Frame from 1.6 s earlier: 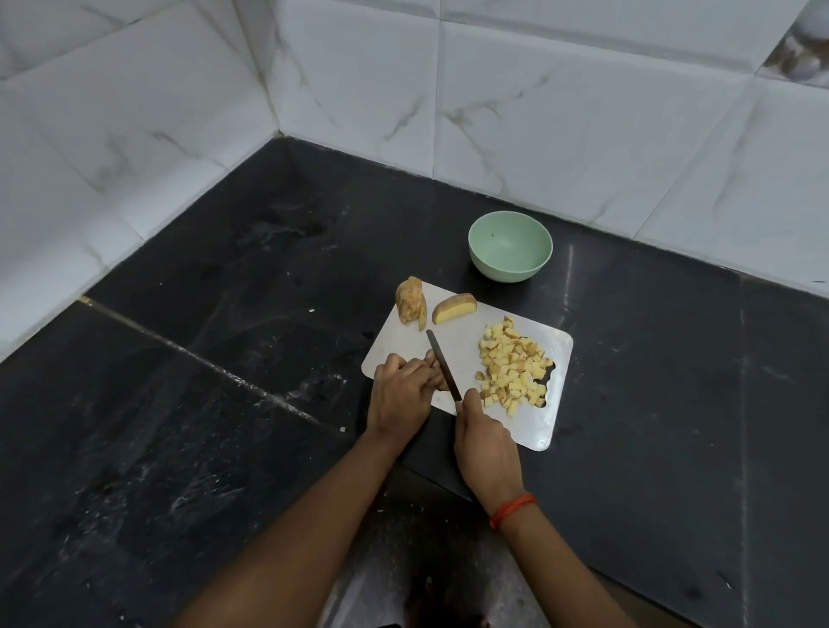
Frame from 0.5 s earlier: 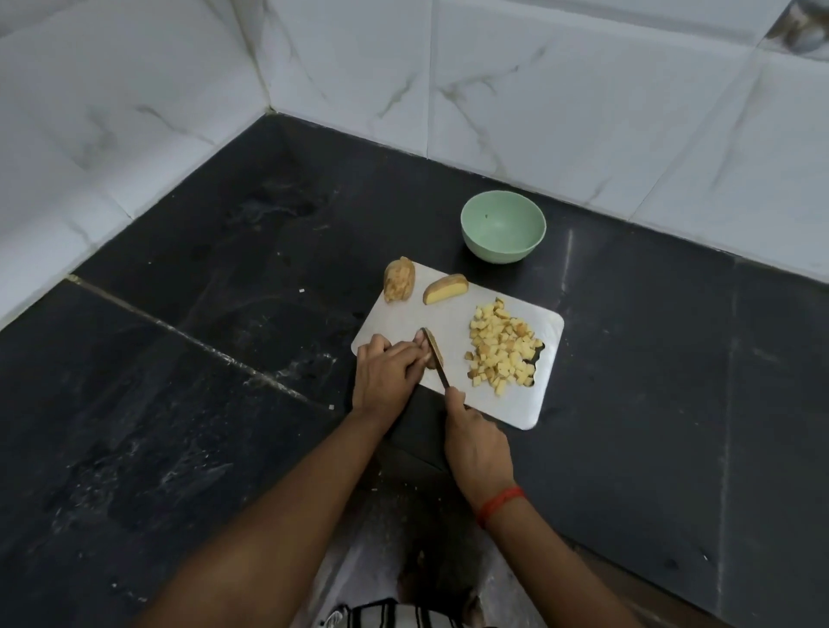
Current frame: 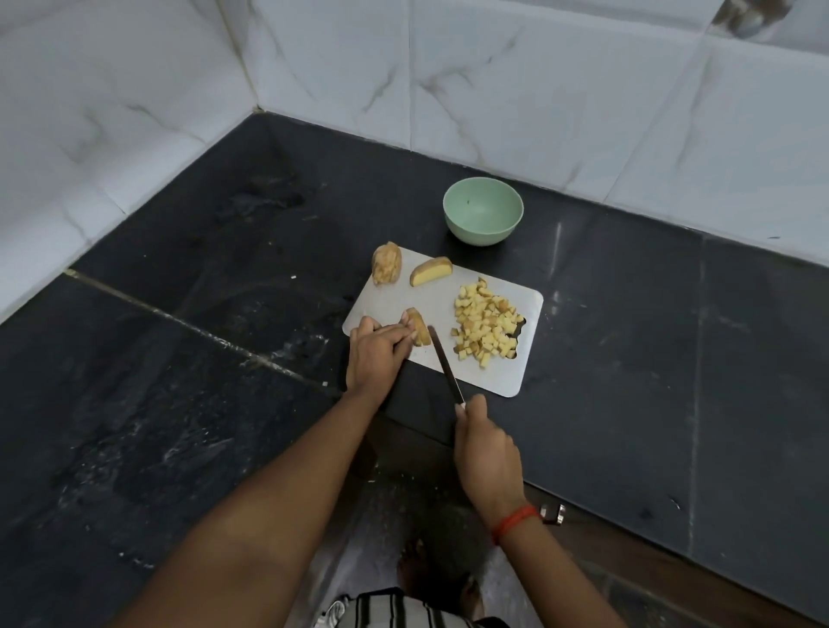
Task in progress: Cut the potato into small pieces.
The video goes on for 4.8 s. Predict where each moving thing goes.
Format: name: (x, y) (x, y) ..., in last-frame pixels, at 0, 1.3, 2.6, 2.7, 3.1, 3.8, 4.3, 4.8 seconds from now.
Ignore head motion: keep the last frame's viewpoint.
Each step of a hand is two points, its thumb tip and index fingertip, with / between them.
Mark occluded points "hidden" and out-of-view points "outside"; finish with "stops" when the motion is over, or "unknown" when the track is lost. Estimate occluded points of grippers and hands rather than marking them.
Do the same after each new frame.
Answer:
kitchen knife: (449, 375) (425, 338) (447, 373) (456, 359) (472, 341) (434, 334) (429, 338) (428, 338)
left hand: (411, 334)/(409, 333) (410, 333)/(410, 337) (412, 334)/(411, 329) (405, 330)/(405, 316) (405, 332)/(428, 315) (412, 324)/(411, 310) stops
right hand: (457, 410)/(468, 421) (434, 366)/(434, 354) (461, 410)/(471, 418) (468, 397)/(478, 410) (483, 375)/(486, 385) (442, 355)/(449, 361) (436, 361)/(443, 359) (440, 368)/(438, 354)

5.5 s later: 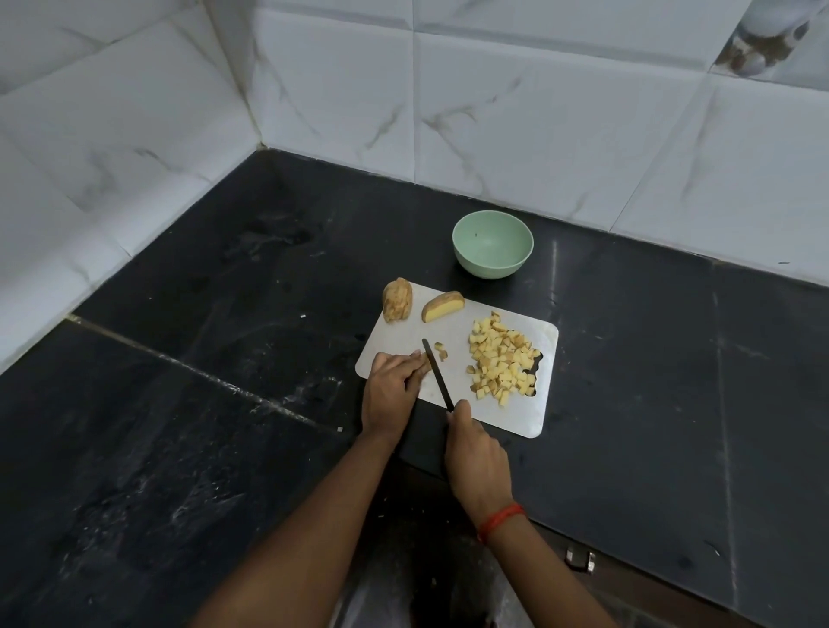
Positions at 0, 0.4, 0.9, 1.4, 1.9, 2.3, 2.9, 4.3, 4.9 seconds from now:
kitchen knife: (443, 387) (434, 370) (448, 393) (448, 387) (440, 372) (462, 393) (449, 391) (442, 385) (453, 399)
right hand: (449, 418)/(457, 427) (448, 407)/(445, 385) (460, 455)/(463, 435) (454, 420)/(463, 428) (456, 434)/(453, 404) (475, 442)/(475, 437) (456, 426)/(465, 432) (454, 420)/(455, 418) (457, 445)/(467, 442)

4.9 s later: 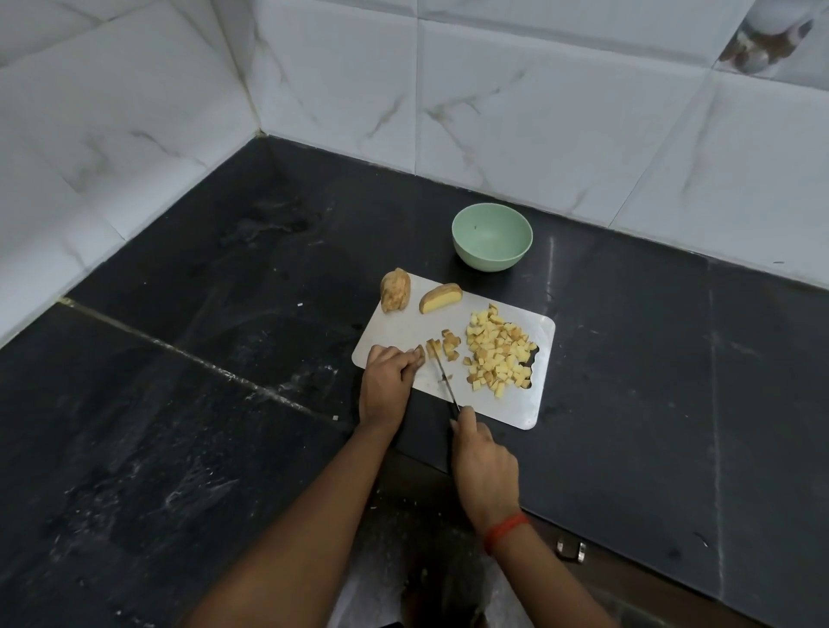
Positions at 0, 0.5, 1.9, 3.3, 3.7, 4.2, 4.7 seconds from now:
kitchen knife: (449, 390) (437, 374) (495, 364) (515, 363) (513, 363) (515, 363) (437, 391)
brown-skinned potato piece: (418, 355) (420, 355) (452, 340) hidden hidden hidden hidden
pale yellow potato slice: (442, 299) (442, 299) (442, 299) (446, 297) (444, 301) (403, 336) (396, 339)
left hand: (420, 360)/(416, 358) (418, 361)/(419, 358) (450, 336)/(449, 325) (435, 299)/(443, 282) (430, 307)/(442, 295) (407, 344)/(401, 319) (401, 357)/(396, 325)
right hand: (452, 435)/(462, 432) (442, 400)/(450, 401) (504, 400)/(507, 406) (515, 402)/(519, 407) (513, 402)/(519, 407) (516, 402)/(521, 408) (449, 419)/(458, 425)

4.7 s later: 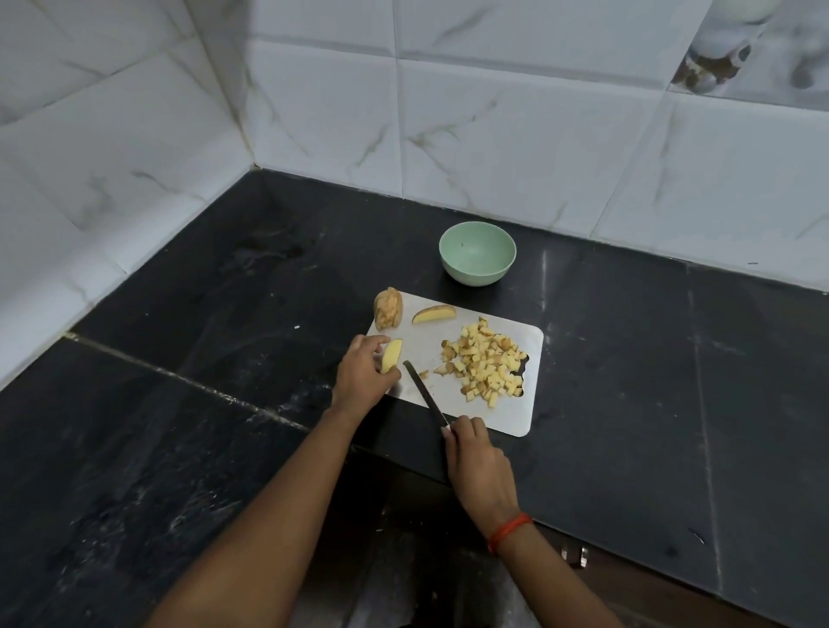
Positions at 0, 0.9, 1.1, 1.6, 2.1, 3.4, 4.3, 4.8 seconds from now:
kitchen knife: (431, 403) (454, 368) (454, 368) (449, 367) (447, 370) (424, 360) (426, 357) (437, 387)
pale yellow potato slice: (390, 355) (395, 365) (419, 366) (416, 366) (421, 360) stops
left hand: (396, 372)/(389, 342) (383, 373)/(402, 350) (412, 376)/(412, 346) (433, 380)/(401, 399) (418, 383)/(414, 373) (417, 377)/(418, 358) (418, 377)/(418, 361) (419, 377)/(418, 366)
right hand: (444, 430)/(453, 435) (469, 389)/(473, 399) (463, 390)/(470, 394) (456, 392)/(461, 399) (454, 392)/(460, 396) (437, 393)/(433, 370) (435, 401)/(435, 378) (452, 427)/(447, 404)

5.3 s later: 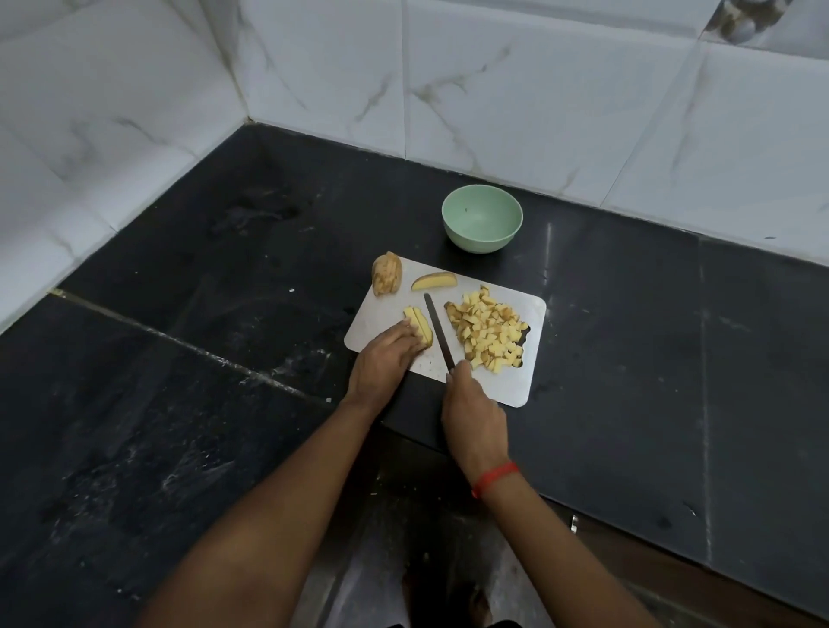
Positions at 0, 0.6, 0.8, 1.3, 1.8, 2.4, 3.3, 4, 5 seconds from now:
kitchen knife: (444, 346) (448, 323) (462, 329) (461, 329) (454, 329) (454, 332) (438, 362) (433, 349) (438, 352)
pale yellow potato slice: (418, 326) (422, 326) (422, 327) (418, 327) (409, 334) stops
left hand: (416, 348)/(418, 341) (417, 342)/(410, 324) (430, 346)/(412, 306) (416, 331)/(418, 315) (411, 339)/(402, 325) (416, 338)/(408, 328) (413, 337)/(408, 328) (411, 338)/(407, 330) (413, 345)/(408, 331)
right hand: (452, 380)/(456, 382) (452, 356)/(458, 362) (466, 363)/(470, 367) (467, 362)/(470, 367) (463, 364)/(464, 368) (461, 364)/(462, 370) (452, 420)/(454, 393) (444, 384)/(451, 387) (452, 393)/(456, 393)

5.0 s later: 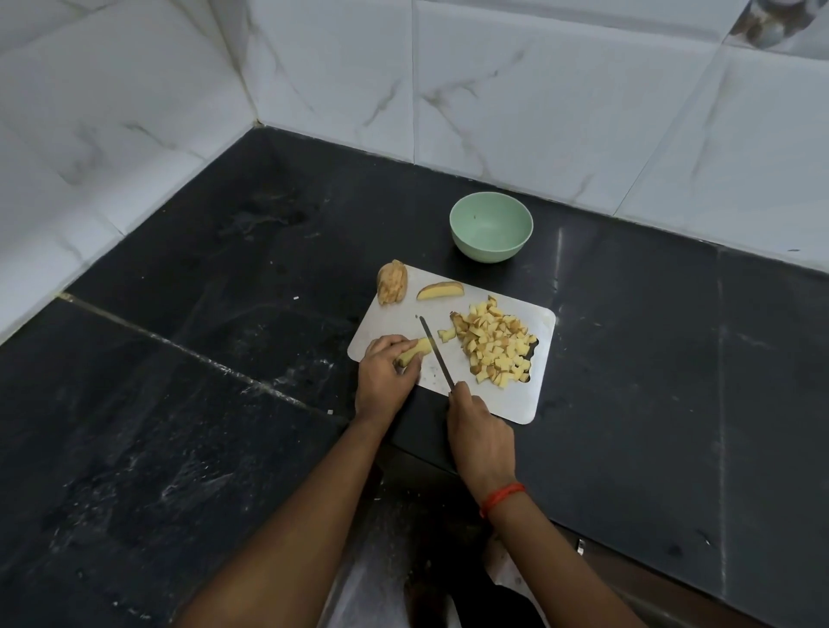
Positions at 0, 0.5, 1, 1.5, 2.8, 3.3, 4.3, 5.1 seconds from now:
right hand: (456, 408)/(461, 409) (456, 433)/(454, 410) (450, 405)/(452, 406) (460, 434)/(457, 410) (454, 439)/(451, 404) (453, 412)/(459, 398) (443, 409)/(450, 401) (463, 440)/(465, 422)

